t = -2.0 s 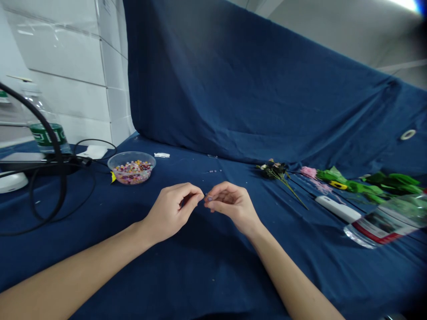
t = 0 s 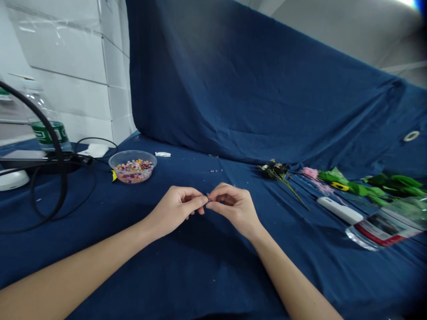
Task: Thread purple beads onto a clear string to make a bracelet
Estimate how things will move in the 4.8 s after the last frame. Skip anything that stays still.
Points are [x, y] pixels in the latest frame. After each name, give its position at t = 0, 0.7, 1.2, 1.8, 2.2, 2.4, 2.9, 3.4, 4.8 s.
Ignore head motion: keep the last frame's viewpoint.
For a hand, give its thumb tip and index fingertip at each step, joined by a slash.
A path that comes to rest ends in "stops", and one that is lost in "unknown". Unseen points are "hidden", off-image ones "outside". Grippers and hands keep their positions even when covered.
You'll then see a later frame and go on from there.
clear beading string: [206, 199] [207, 200] [209, 197] [193, 196] [206, 188] [208, 199] [202, 197] [201, 195] [206, 199]
left hand: [208, 198]/[207, 210] [210, 199]/[208, 210] [207, 201]/[207, 208] [194, 198]/[187, 199] [201, 189]/[204, 194] [210, 198]/[211, 202] [202, 195]/[203, 203] [200, 193]/[198, 205] [202, 196]/[205, 207]
right hand: [206, 205]/[209, 200] [206, 204]/[207, 198] [217, 190]/[216, 193] [358, 178]/[356, 181] [230, 185]/[231, 186] [210, 195]/[208, 197] [207, 191]/[208, 190] [206, 190]/[206, 191] [210, 203]/[216, 197]

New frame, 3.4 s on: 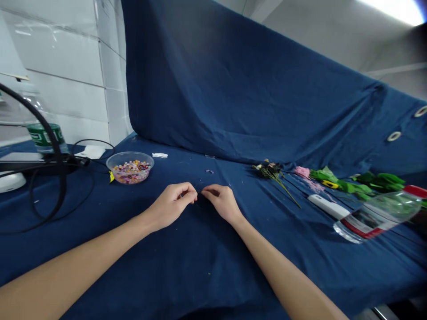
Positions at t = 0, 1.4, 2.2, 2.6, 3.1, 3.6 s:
clear beading string: [197, 195] [201, 198] [203, 199] [203, 201] stops
left hand: [196, 193]/[194, 204] [198, 195]/[201, 205] [199, 197]/[203, 205] [199, 198]/[203, 207] [200, 200]/[202, 209] [204, 201]/[203, 213]
right hand: [202, 190]/[202, 191] [205, 202]/[211, 196] [204, 205]/[210, 198] [205, 206]/[210, 199] [203, 207]/[206, 201] [202, 208]/[204, 202]

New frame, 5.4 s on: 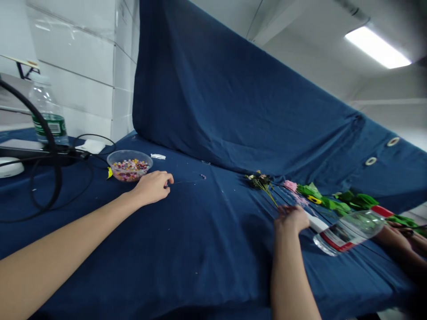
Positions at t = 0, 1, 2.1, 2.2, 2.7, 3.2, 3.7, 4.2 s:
clear beading string: [187, 183] [195, 202] hidden hidden hidden hidden [191, 200] [194, 201]
left hand: [175, 187]/[172, 184] [197, 205]/[192, 206] [183, 213]/[188, 208] [184, 212]/[186, 211] unknown
right hand: [293, 187]/[291, 185] [202, 192]/[204, 196] [131, 155]/[134, 152] [133, 152]/[136, 149] unknown

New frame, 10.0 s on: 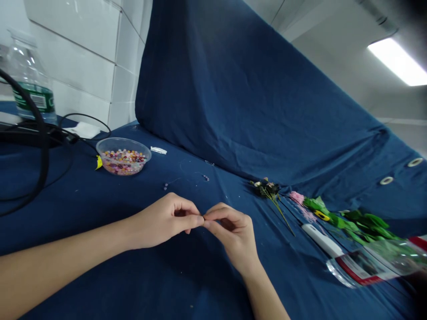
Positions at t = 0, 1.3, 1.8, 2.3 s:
small purple bead: [204, 219] hidden hidden [151, 180]
left hand: [205, 220]/[201, 233] [176, 196]/[176, 189] [171, 186]/[171, 180] [195, 203]/[192, 201]

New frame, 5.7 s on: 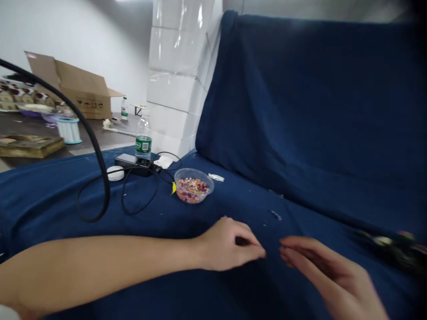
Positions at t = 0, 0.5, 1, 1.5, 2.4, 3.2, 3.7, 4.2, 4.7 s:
clear beading string: [265, 249] [273, 256] [281, 260] [288, 268] [284, 260] [287, 264] stops
small purple bead: hidden [306, 271] [310, 278] [309, 279] [321, 293] [325, 292] stops
left hand: [268, 256]/[267, 263] [277, 253]/[274, 271] [279, 254]/[278, 269] [290, 275]/[293, 294] [299, 286]/[302, 304] [298, 287]/[305, 303] [295, 287]/[306, 304] [299, 290]/[311, 307] [298, 290]/[310, 306]

